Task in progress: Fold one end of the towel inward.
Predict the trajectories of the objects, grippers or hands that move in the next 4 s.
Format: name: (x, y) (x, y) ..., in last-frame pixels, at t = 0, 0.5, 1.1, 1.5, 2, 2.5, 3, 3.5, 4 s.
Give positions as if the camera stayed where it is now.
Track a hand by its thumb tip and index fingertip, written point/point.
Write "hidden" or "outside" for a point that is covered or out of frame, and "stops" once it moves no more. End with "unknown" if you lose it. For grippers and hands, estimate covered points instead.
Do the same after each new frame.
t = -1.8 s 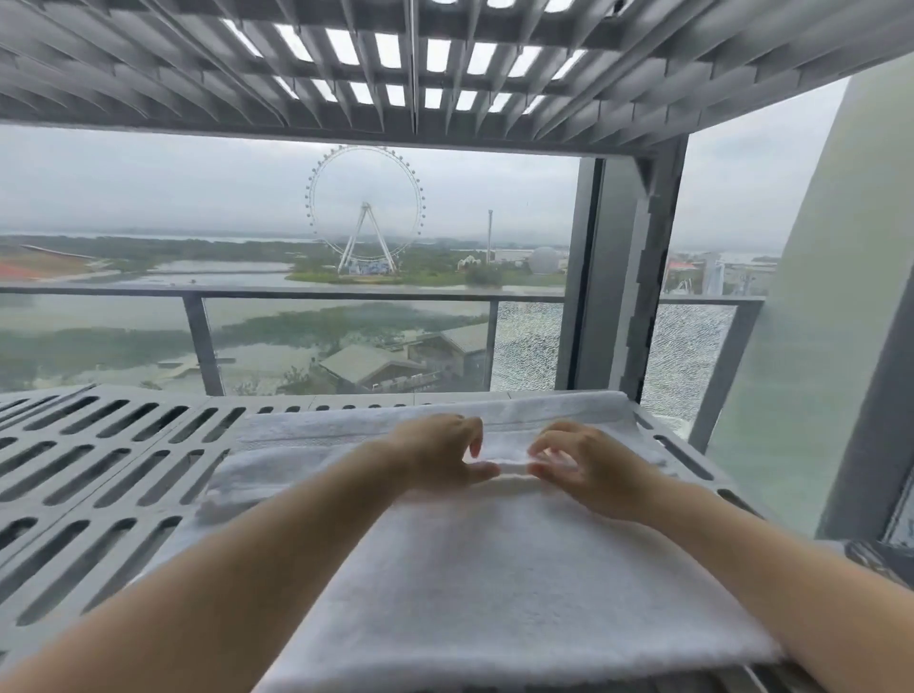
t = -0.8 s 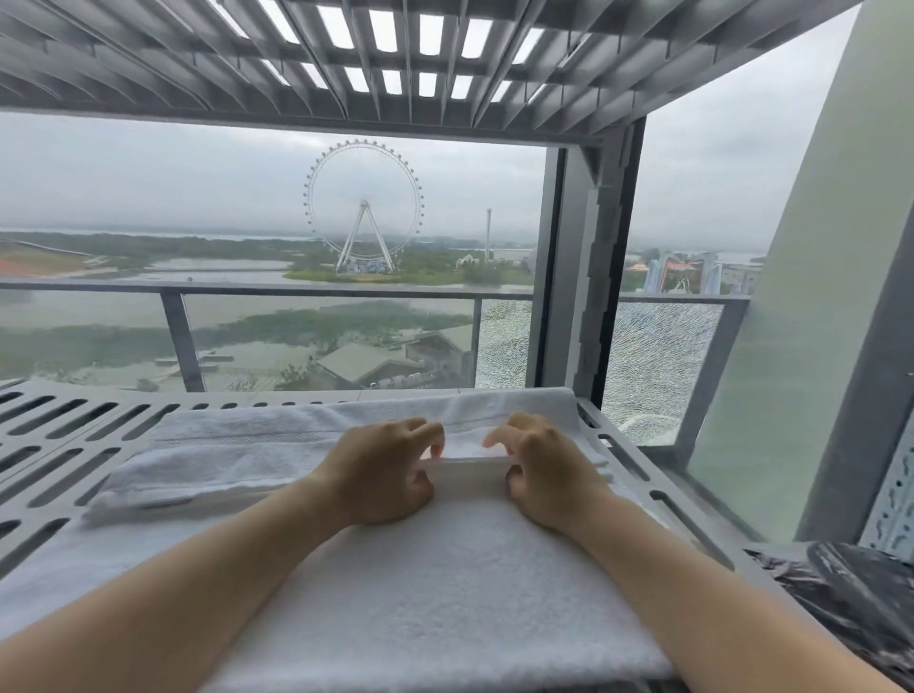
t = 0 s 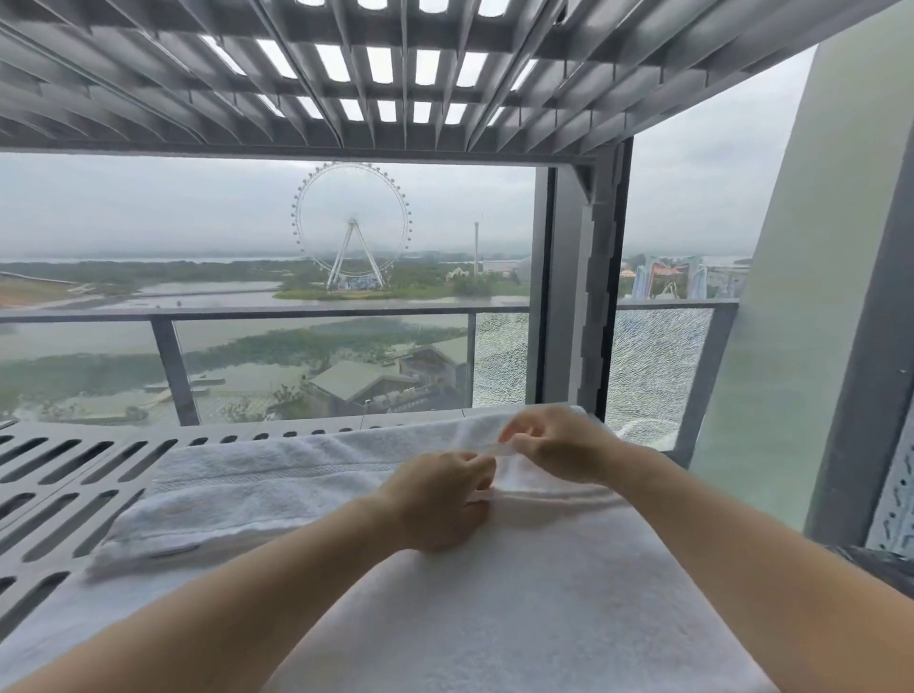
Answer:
white towel: (400, 572) (395, 549) (401, 550) (400, 552) (402, 553) (403, 554) (407, 540) (418, 538) (418, 534)
left hand: (491, 497)/(485, 488) (466, 409)/(463, 412) (477, 427)/(463, 409) (478, 432)/(482, 416) (502, 487)/(497, 471) (510, 521)/(501, 497) (478, 474)/(477, 450) (472, 397)/(467, 382) (471, 390)/(466, 384)
right hand: (507, 440)/(495, 444) (486, 407)/(489, 416) (495, 388)/(529, 427) (502, 405)/(505, 398) (528, 494)/(524, 470) (543, 523)/(540, 500) (502, 465)/(499, 452) (540, 385)/(523, 380) (567, 379)/(539, 378)

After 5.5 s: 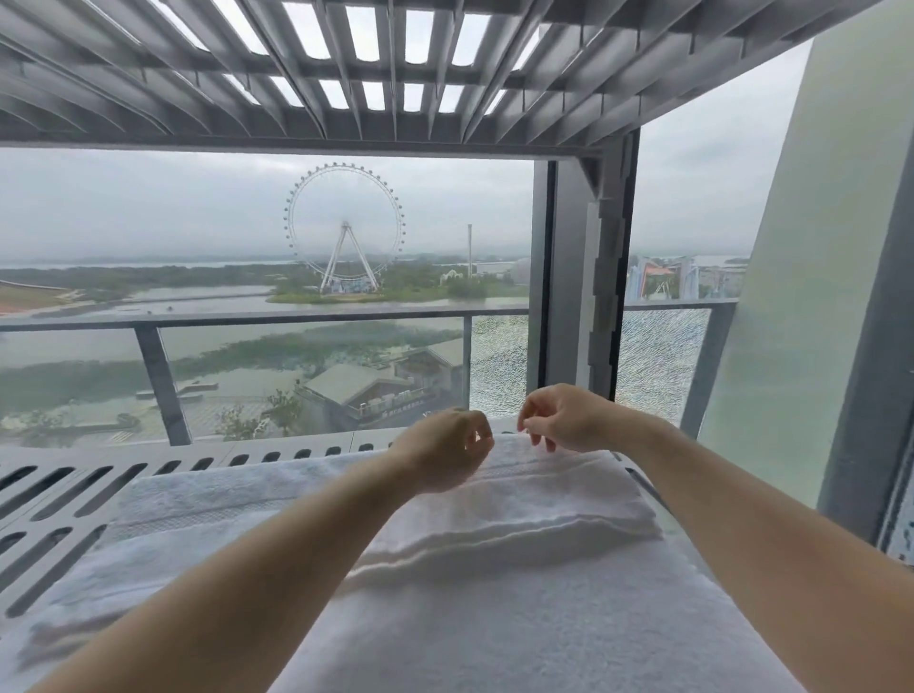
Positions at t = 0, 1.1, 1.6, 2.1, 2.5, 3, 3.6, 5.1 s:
white towel: (400, 593) (391, 601) (388, 614) (349, 648) (351, 619) (333, 628) (373, 597) (358, 624)
left hand: (491, 434)/(489, 441) (459, 491)/(451, 449) (290, 572)/(296, 529) (205, 612)/(214, 568) (84, 521)/(182, 506) (67, 530)/(127, 535) (174, 553)/(208, 494) (285, 567)/(274, 569)
right hand: (524, 423)/(519, 433) (483, 451)/(483, 430) (290, 574)/(296, 507) (263, 610)/(290, 570) (284, 548)/(221, 503) (217, 524)/(219, 510) (289, 512)/(301, 469) (443, 562)/(455, 560)

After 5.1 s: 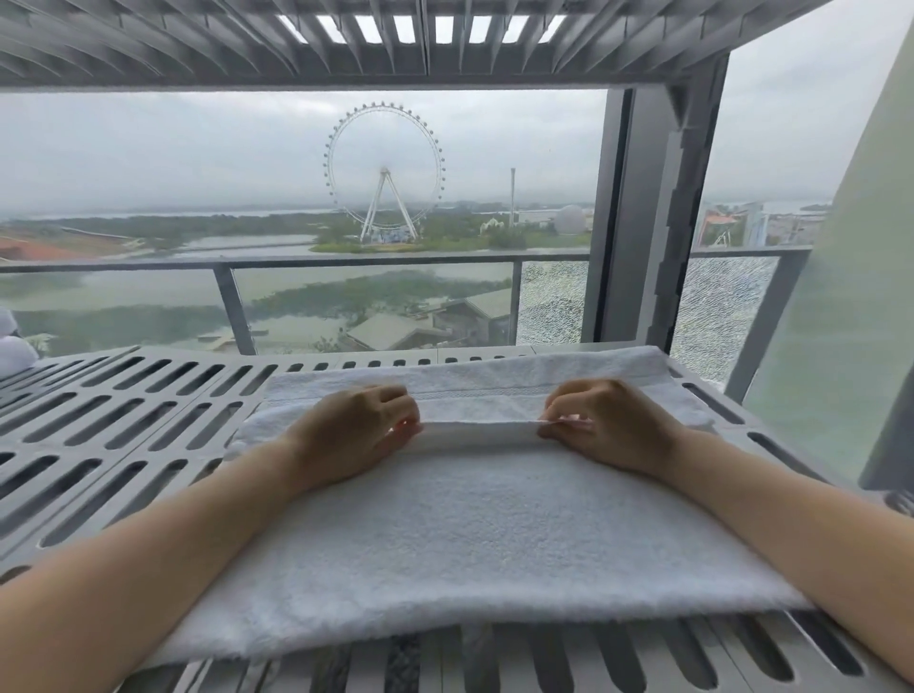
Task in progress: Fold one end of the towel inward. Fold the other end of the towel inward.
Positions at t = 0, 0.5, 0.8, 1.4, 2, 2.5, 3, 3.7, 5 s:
white towel: (471, 472) (476, 472) (479, 476) (482, 478) (484, 475) (514, 485) (524, 537) (509, 501) (486, 416)
left hand: (418, 426)/(409, 427) (417, 438)/(411, 437) (417, 443)/(412, 443) (445, 374)/(443, 384) (491, 421)/(495, 387) (491, 455)/(500, 426) (456, 640)/(459, 572) (319, 502)/(361, 510) (465, 386)/(435, 392)
right hand: (539, 430)/(546, 432) (588, 421)/(555, 420) (589, 426)/(572, 428) (586, 321)/(571, 352) (547, 398)/(534, 372) (546, 445)/(521, 403) (645, 654)/(598, 553) (662, 462)/(656, 486) (491, 378)/(515, 379)

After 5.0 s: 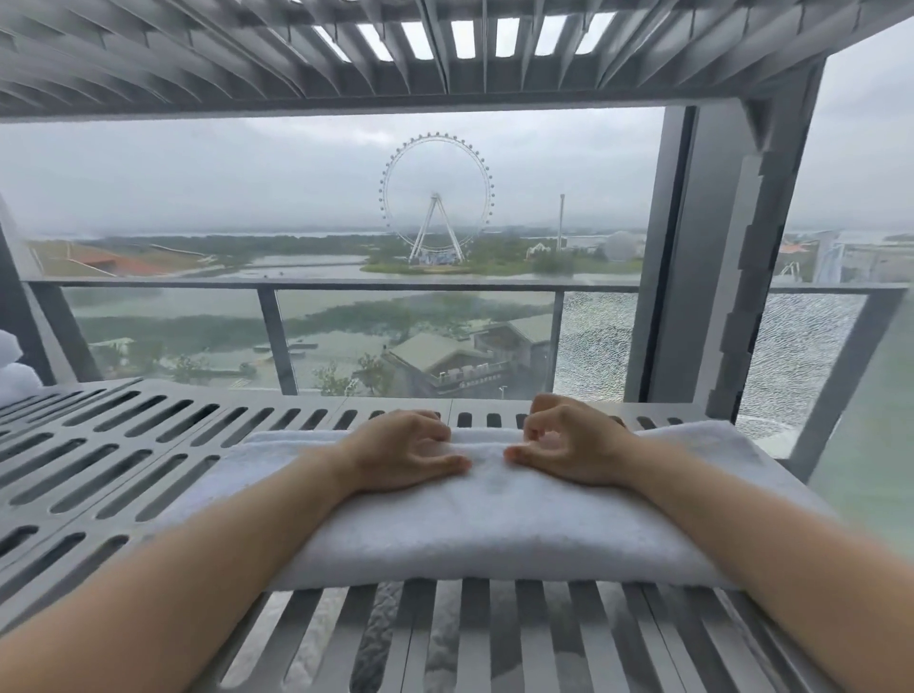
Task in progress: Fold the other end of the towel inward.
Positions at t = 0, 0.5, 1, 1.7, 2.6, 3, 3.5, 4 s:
white towel: (493, 507) (488, 538) (496, 539) (489, 533) (469, 519) (472, 529) (507, 523) (480, 514)
left hand: (470, 462)/(436, 463) (527, 461)/(486, 480) (547, 445)/(519, 466) (555, 442)/(536, 445) (591, 431)/(572, 435) (551, 447)/(539, 434) (386, 481)/(373, 471) (387, 436)/(377, 434)
right hand: (504, 453)/(536, 453) (515, 451)/(547, 472) (597, 446)/(669, 454) (616, 461)/(659, 471) (630, 451)/(646, 455) (552, 441)/(548, 439) (433, 468)/(445, 462) (442, 442)/(458, 445)

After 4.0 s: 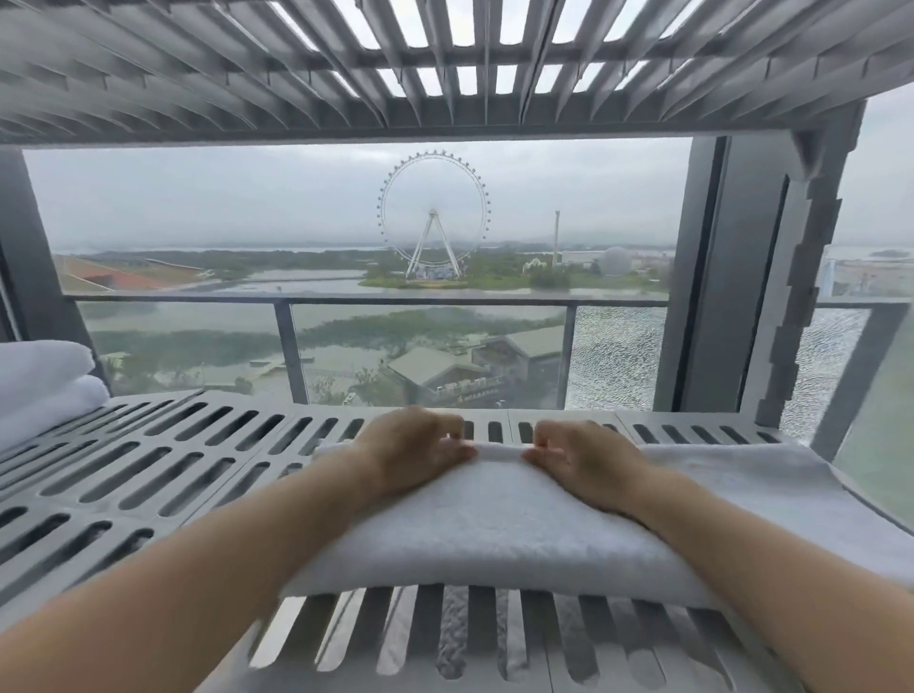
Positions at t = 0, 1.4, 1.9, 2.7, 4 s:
white towel: (578, 514) (571, 513) (563, 521) (558, 515) (557, 513)
left hand: (473, 443)/(458, 441) (428, 445)/(391, 458) (426, 449)/(412, 452) (417, 432)/(392, 438) (407, 444)/(390, 447)
right hand: (524, 448)/(538, 451) (523, 439)/(537, 441) (456, 452)/(460, 453) (446, 441)/(448, 446) (442, 436)/(447, 439)

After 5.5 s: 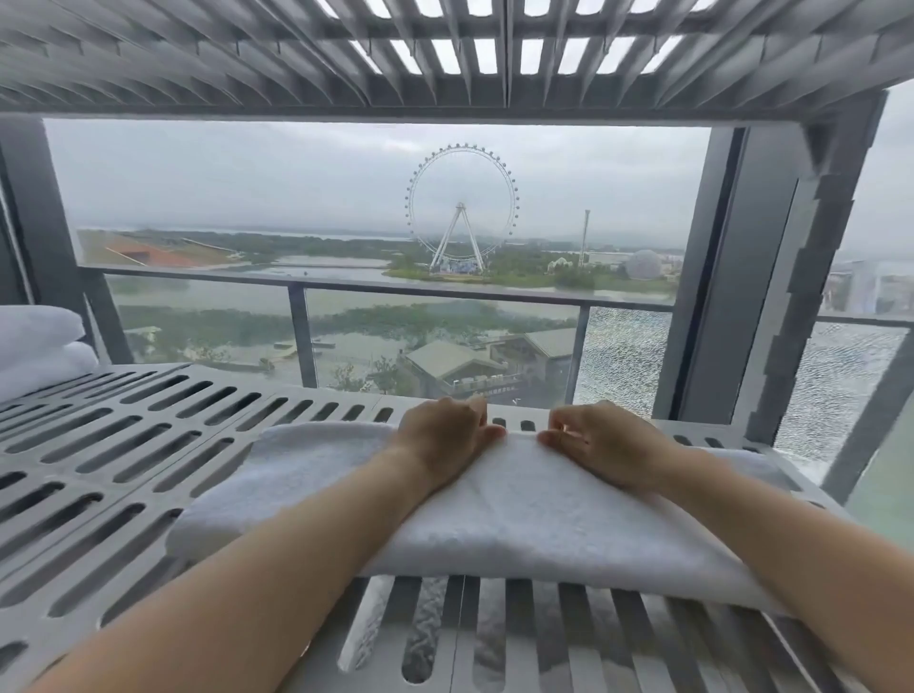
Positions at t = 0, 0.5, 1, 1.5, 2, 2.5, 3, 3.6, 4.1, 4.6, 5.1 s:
white towel: (507, 503) (513, 509) (520, 505) (511, 504) (504, 510) (517, 520) (496, 520) (489, 520) (501, 513) (502, 517) (501, 525)
left hand: (503, 422)/(479, 419) (512, 493)/(512, 447) (457, 471)/(459, 429) (394, 467)/(393, 428) (378, 461)/(383, 427) (387, 463)/(405, 427) (575, 485)/(566, 467) (617, 447)/(612, 445) (634, 520)/(648, 478) (562, 574)/(550, 485) (399, 579)/(420, 479)
right hand: (536, 432)/(555, 440) (518, 479)/(499, 446) (476, 476)/(468, 444) (394, 468)/(396, 435) (383, 475)/(401, 433) (479, 482)/(480, 472) (605, 480)/(600, 452) (663, 457)/(681, 472) (647, 475)/(638, 478) (581, 536)/(566, 481) (422, 582)/(452, 496)

